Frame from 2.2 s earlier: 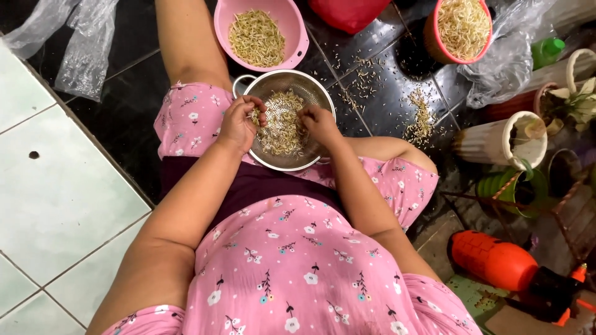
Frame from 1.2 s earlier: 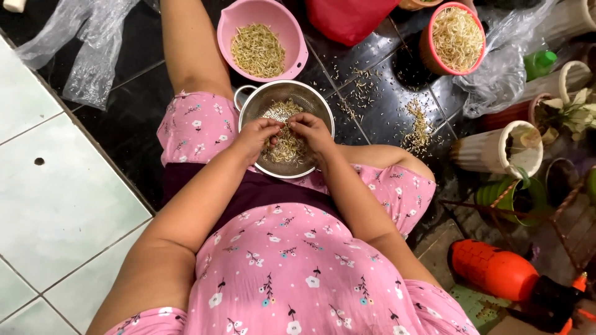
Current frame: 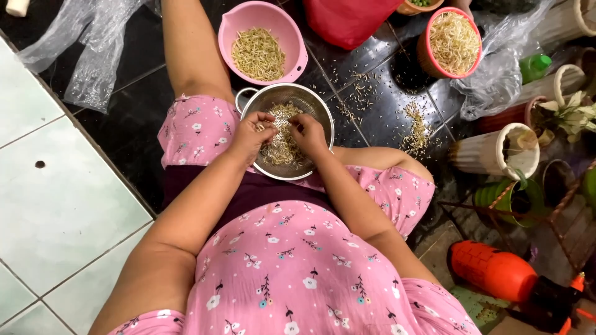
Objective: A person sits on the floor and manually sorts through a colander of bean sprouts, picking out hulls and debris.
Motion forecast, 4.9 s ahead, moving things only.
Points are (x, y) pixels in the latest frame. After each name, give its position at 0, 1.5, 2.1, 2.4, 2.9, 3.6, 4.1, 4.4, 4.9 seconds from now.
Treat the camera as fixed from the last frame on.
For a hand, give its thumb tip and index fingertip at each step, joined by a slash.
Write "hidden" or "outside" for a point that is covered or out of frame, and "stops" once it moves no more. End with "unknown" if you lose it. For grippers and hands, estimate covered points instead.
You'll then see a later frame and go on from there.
left hand: (276, 131)/(272, 118) (265, 121)/(269, 122) (280, 131)/(279, 126) (279, 127)/(277, 123) (280, 134)/(279, 131) (282, 134)/(282, 130) (269, 125)/(272, 119) (268, 127)/(272, 121) (277, 129)/(279, 126)
right hand: (292, 127)/(290, 121) (289, 127)/(288, 122) (285, 123)/(286, 118) (280, 124)/(281, 121) (281, 130)/(280, 128) (293, 120)/(295, 119) (296, 130)/(297, 126) (297, 130)/(296, 126) (290, 128)/(291, 115)

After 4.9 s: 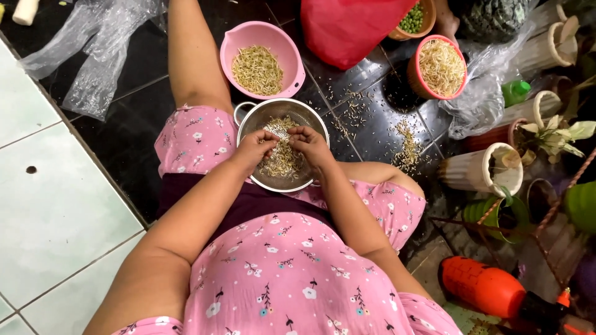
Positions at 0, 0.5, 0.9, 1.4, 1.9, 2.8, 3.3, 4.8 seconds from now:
left hand: (275, 143)/(278, 139) (278, 141)/(278, 139) (276, 138)/(277, 137) (280, 143)/(278, 143) (274, 141)/(273, 141) (268, 134)/(274, 135) (265, 129)/(266, 134) (280, 139)/(277, 138)
right hand: (288, 142)/(289, 129) (286, 143)/(286, 139) (283, 146)/(284, 143) (282, 149)/(283, 145) (291, 138)/(293, 136) (285, 141)/(284, 138) stops

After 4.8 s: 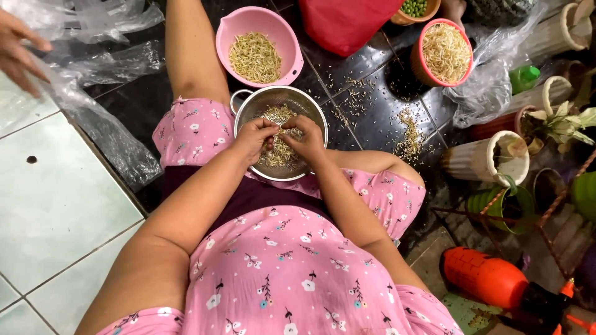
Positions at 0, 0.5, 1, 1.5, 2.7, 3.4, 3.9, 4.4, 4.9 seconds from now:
handful of bean sprouts: hidden hidden (261, 133) (251, 124) hidden hidden hidden hidden hidden
left hand: (279, 127)/(276, 127) (280, 128)/(277, 127) (264, 119)/(265, 118) (250, 110)/(255, 111) (272, 129)/(273, 126) (277, 133)/(277, 131) (279, 135)/(278, 135) (276, 129)/(273, 129) (275, 125)/(272, 125)
right hand: (280, 134)/(283, 129) (279, 132)/(282, 133) (337, 108)/(336, 111) (282, 145)/(281, 146) (283, 139)/(281, 132) (289, 126)/(284, 121) (282, 135)/(283, 132) (278, 133)/(279, 131) (281, 126)/(283, 126)

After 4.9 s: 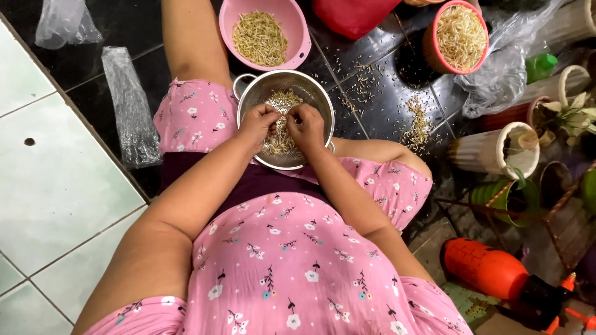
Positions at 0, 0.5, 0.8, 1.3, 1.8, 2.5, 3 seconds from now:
handful of bean sprouts: hidden (262, 118) (262, 118) (253, 112) (248, 109) stops
left hand: (281, 113)/(278, 113) (262, 105)/(266, 102) (262, 103)/(265, 103) (249, 94)/(257, 98) (237, 91)/(251, 95) (238, 91)/(254, 96) (243, 90)/(254, 95)
right hand: (288, 115)/(290, 115) (309, 116)/(309, 111) (280, 141)/(285, 136) (278, 134)/(280, 134) (297, 124)/(298, 120) (281, 139)/(276, 116) (274, 134)/(263, 122)

